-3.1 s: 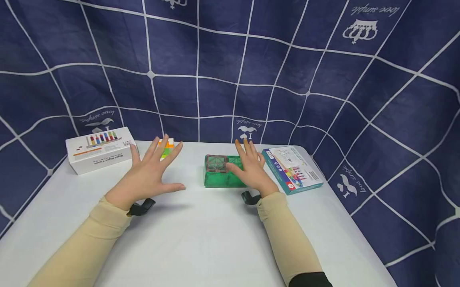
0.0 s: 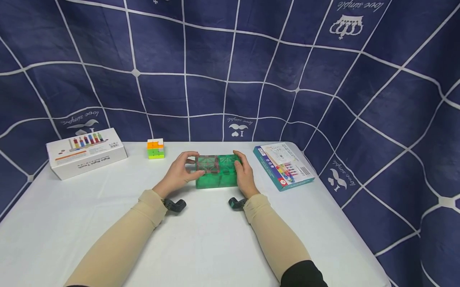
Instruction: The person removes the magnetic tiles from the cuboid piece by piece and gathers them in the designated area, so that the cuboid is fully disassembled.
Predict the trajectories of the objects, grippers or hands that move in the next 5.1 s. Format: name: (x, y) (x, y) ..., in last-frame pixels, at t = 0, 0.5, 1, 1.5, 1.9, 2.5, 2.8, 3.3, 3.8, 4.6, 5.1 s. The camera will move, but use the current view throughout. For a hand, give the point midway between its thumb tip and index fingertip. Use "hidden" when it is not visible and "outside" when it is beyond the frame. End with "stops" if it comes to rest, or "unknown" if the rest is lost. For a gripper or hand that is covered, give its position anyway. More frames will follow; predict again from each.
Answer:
pink square magnetic tile: (207, 163) (204, 161) (197, 162) (145, 177) (110, 186) (103, 183) stops
left hand: (197, 164) (193, 160) (185, 162) (131, 179) (92, 187) (87, 184) (87, 183) (85, 183) (92, 179) (193, 168) (191, 169)

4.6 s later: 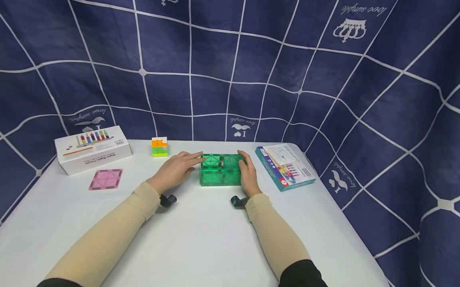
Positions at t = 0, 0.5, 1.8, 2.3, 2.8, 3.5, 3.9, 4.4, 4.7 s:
green square magnetic tile: (201, 169) (199, 170) (193, 170) (192, 171) (183, 167) (136, 180) stops
left hand: (195, 167) (194, 167) (185, 173) (184, 176) (174, 171) (121, 187) stops

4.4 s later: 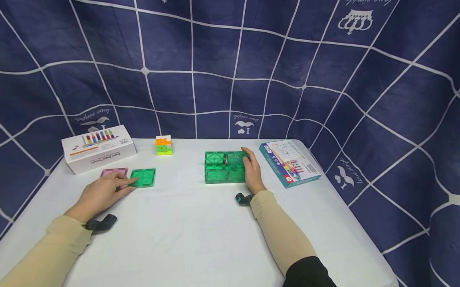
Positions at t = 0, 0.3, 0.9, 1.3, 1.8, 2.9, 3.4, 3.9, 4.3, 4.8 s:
green square magnetic tile: (216, 176) (216, 176) (216, 176) (216, 176) (216, 176) (216, 176) (214, 174) (193, 168) (172, 171) (171, 172)
left hand: (129, 187) (128, 186) (128, 187) (130, 184) (186, 171) (205, 172) (200, 169) (181, 158) (160, 159) (158, 164)

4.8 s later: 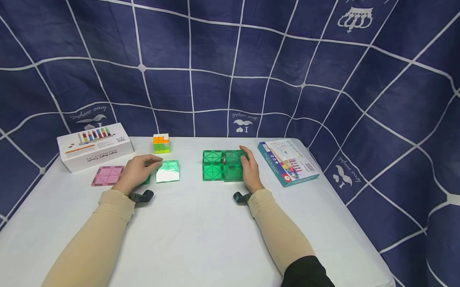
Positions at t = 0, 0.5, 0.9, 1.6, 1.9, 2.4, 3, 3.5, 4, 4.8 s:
green square magnetic tile: (213, 157) (213, 157) (213, 157) (211, 162) (210, 162) (209, 163) (206, 161) (205, 159) (204, 169) (112, 206)
left hand: (155, 162) (156, 164) (157, 167) (178, 157) (196, 159) (196, 159) (191, 158) (190, 154) (188, 161) (94, 192)

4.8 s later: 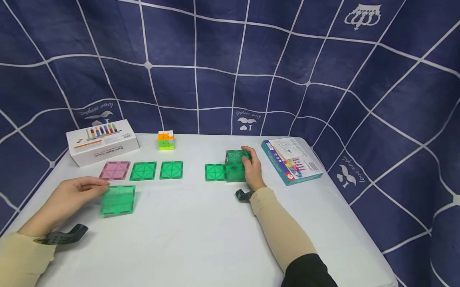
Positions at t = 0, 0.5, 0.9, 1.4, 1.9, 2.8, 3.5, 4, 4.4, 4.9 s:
green square magnetic tile: (118, 200) (103, 197) (103, 196) (105, 197) stops
green square magnetic tile: (216, 172) (216, 172) (216, 172) (216, 172) (216, 172) (216, 172) (212, 169) (198, 169) (153, 189) (136, 195)
left hand: (101, 187) (91, 187) (91, 187) (96, 189) (112, 183) (207, 172) (204, 168) (186, 170) (141, 191) (127, 201)

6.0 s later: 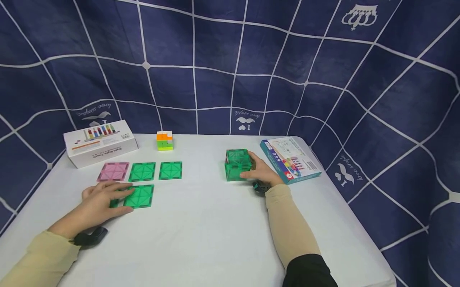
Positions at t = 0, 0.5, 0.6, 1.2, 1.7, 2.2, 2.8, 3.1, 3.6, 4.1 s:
green square magnetic tile: (238, 157) (238, 157) (238, 157) (238, 157) (238, 157) (237, 156) (233, 154) (222, 160) (173, 192) (169, 193)
left hand: (127, 203) (160, 190) (175, 188) (225, 165) (229, 164) (230, 161) (224, 160) (211, 168) (163, 199) (156, 203)

